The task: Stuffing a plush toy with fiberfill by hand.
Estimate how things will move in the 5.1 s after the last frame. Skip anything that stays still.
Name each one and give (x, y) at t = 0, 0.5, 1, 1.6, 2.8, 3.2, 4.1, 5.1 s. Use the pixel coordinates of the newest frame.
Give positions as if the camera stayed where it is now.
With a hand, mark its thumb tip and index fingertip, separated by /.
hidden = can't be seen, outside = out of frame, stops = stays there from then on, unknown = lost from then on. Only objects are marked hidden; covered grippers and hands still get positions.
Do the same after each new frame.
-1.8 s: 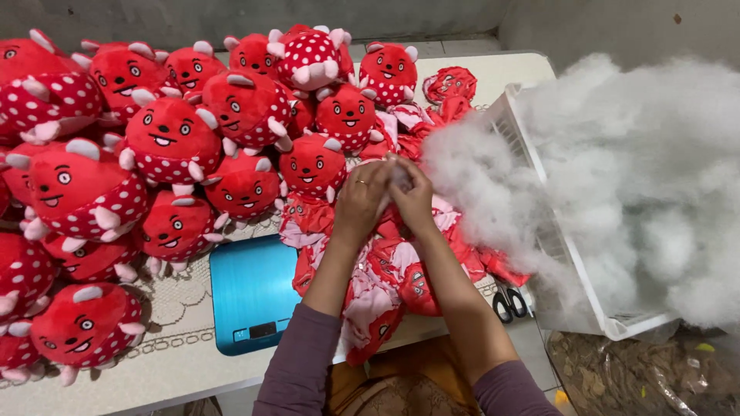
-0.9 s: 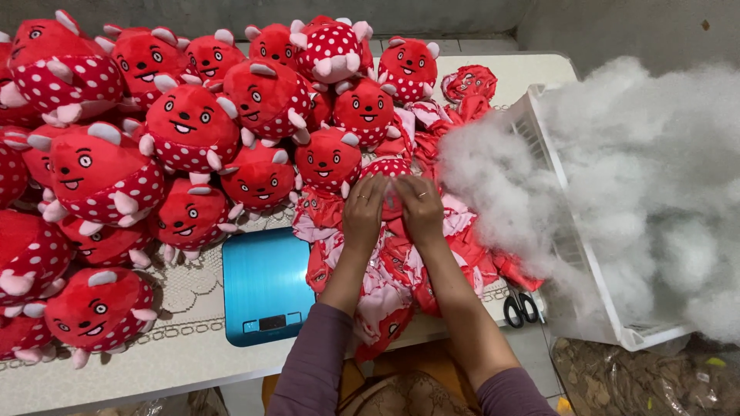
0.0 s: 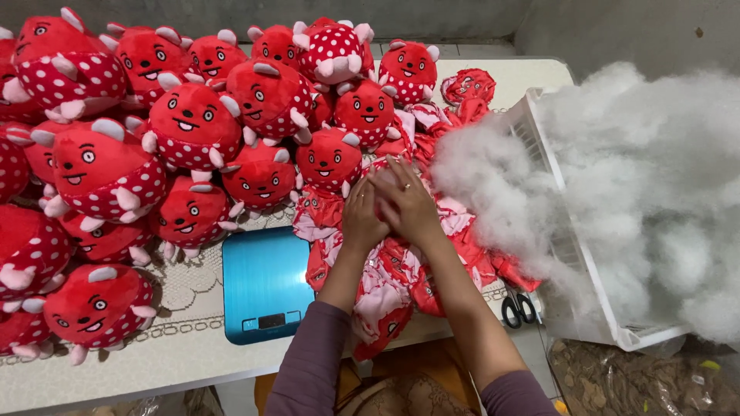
white fiberfill tuft: hidden hidden hidden hidden hidden hidden (430, 169) (397, 207)
left hand: (389, 202)/(377, 173) (375, 192)/(369, 170) (378, 192)/(372, 171) (381, 197)/(379, 174) (385, 199)/(386, 176) (384, 198)/(385, 176) (403, 206)/(407, 180) (403, 204)/(399, 193)
right hand: (381, 199)/(370, 177) (382, 206)/(378, 196) (384, 196)/(379, 184) (387, 200)/(385, 172) (396, 185)/(390, 177) (392, 187)/(383, 168) (432, 187)/(445, 150) (399, 200)/(397, 178)

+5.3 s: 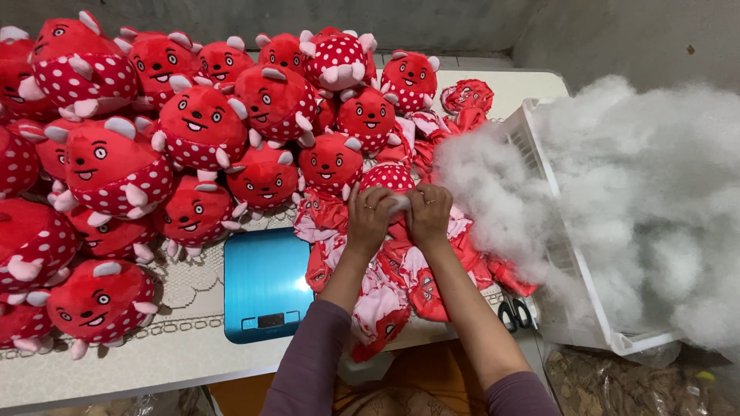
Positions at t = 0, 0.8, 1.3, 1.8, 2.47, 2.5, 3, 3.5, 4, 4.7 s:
left hand: (399, 204)/(394, 198) (384, 210)/(394, 202) (397, 219)/(397, 176) (392, 220)/(395, 180) (391, 201)/(393, 179) (391, 201)/(393, 179) (396, 206)/(392, 175) (388, 196)/(391, 175) (394, 216)/(392, 176) (381, 204)/(387, 182)
right hand: (406, 199)/(409, 194) (409, 206)/(407, 193) (392, 207)/(395, 202) (401, 181)/(392, 164) (395, 183)/(392, 164) (395, 180)/(390, 161) (410, 206)/(392, 163) (401, 196)/(400, 167) (413, 183)/(402, 167) (400, 198)/(389, 181)

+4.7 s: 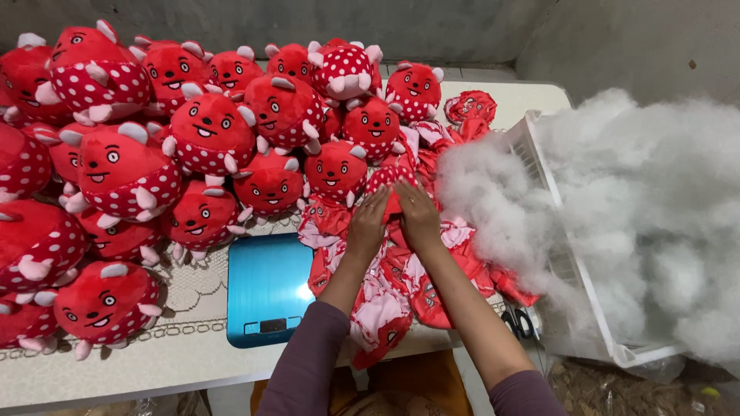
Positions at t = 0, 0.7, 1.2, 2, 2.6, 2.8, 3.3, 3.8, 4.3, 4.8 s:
right hand: (404, 206)/(393, 189) (401, 197)/(404, 164) (395, 188)/(386, 165) (393, 178)/(378, 162) (401, 194)/(385, 174) (396, 187)/(381, 167) (409, 197)/(402, 176) (393, 211)/(388, 198) (399, 226)/(385, 190) (403, 204)/(393, 183)

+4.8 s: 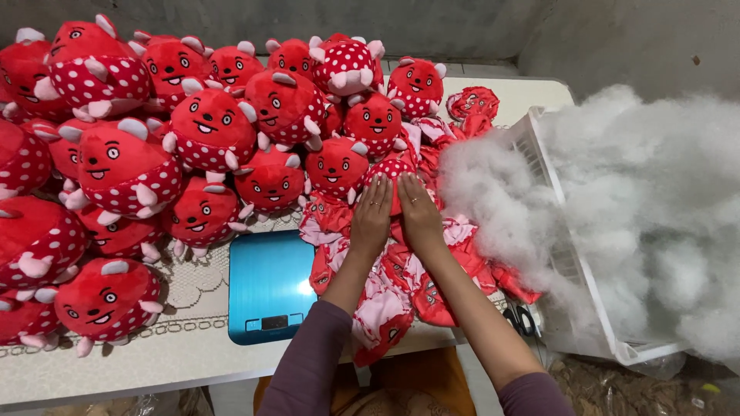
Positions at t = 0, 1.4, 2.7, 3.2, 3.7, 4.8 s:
right hand: (406, 201)/(396, 179) (402, 203)/(404, 198) (393, 186)/(375, 168) (393, 201)/(385, 177) (412, 205)/(400, 153) (395, 203)/(398, 180)

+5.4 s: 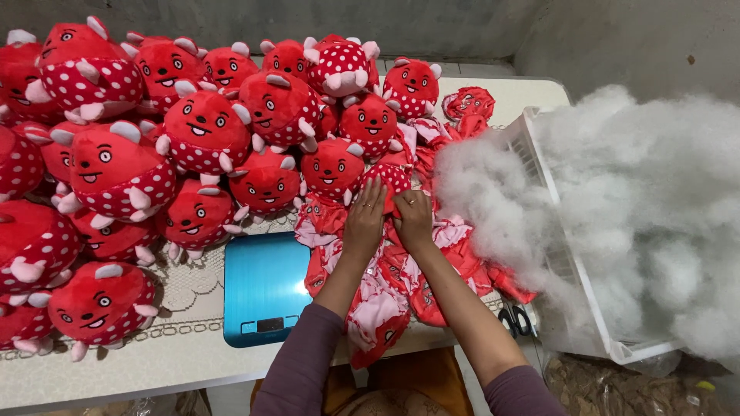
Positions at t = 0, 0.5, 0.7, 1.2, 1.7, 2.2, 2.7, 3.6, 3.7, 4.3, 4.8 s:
white fiberfill tuft: hidden hidden hidden (448, 182) (440, 209) hidden hidden hidden hidden hidden hidden
left hand: (383, 205)/(387, 185) (378, 200)/(382, 200) (383, 206)/(386, 203) (405, 213)/(401, 189) (433, 198)/(438, 188) (389, 204)/(389, 179) (392, 207)/(392, 186) (388, 203)/(387, 183) (388, 203)/(386, 182) (389, 204)/(387, 184) (380, 221)/(392, 181)
right hand: (396, 205)/(393, 198) (392, 210)/(383, 190) (399, 208)/(393, 196) (432, 210)/(435, 175) (439, 215)/(443, 192) (396, 217)/(395, 190) (399, 204)/(401, 181) (388, 204)/(389, 203) (387, 208)/(386, 205) (388, 184)/(383, 160) (404, 200)/(387, 165)

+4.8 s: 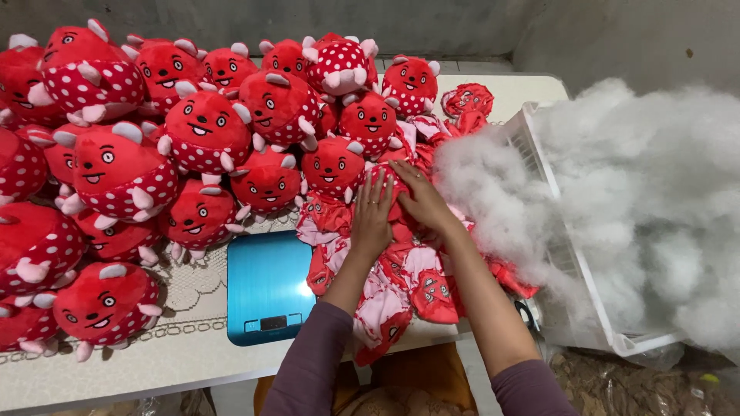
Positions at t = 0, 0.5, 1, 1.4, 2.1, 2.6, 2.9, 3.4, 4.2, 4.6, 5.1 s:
left hand: (380, 218)/(392, 178) (378, 211)/(386, 179) (377, 202)/(383, 177) stops
right hand: (403, 196)/(386, 162) (388, 180)/(378, 159) (397, 199)/(386, 159) (392, 185)/(380, 155) (394, 203)/(392, 174) (397, 202)/(396, 201) (396, 202)/(396, 200) (392, 196)/(399, 164) (406, 203)/(381, 160) (398, 191)/(372, 157) (397, 202)/(378, 159)

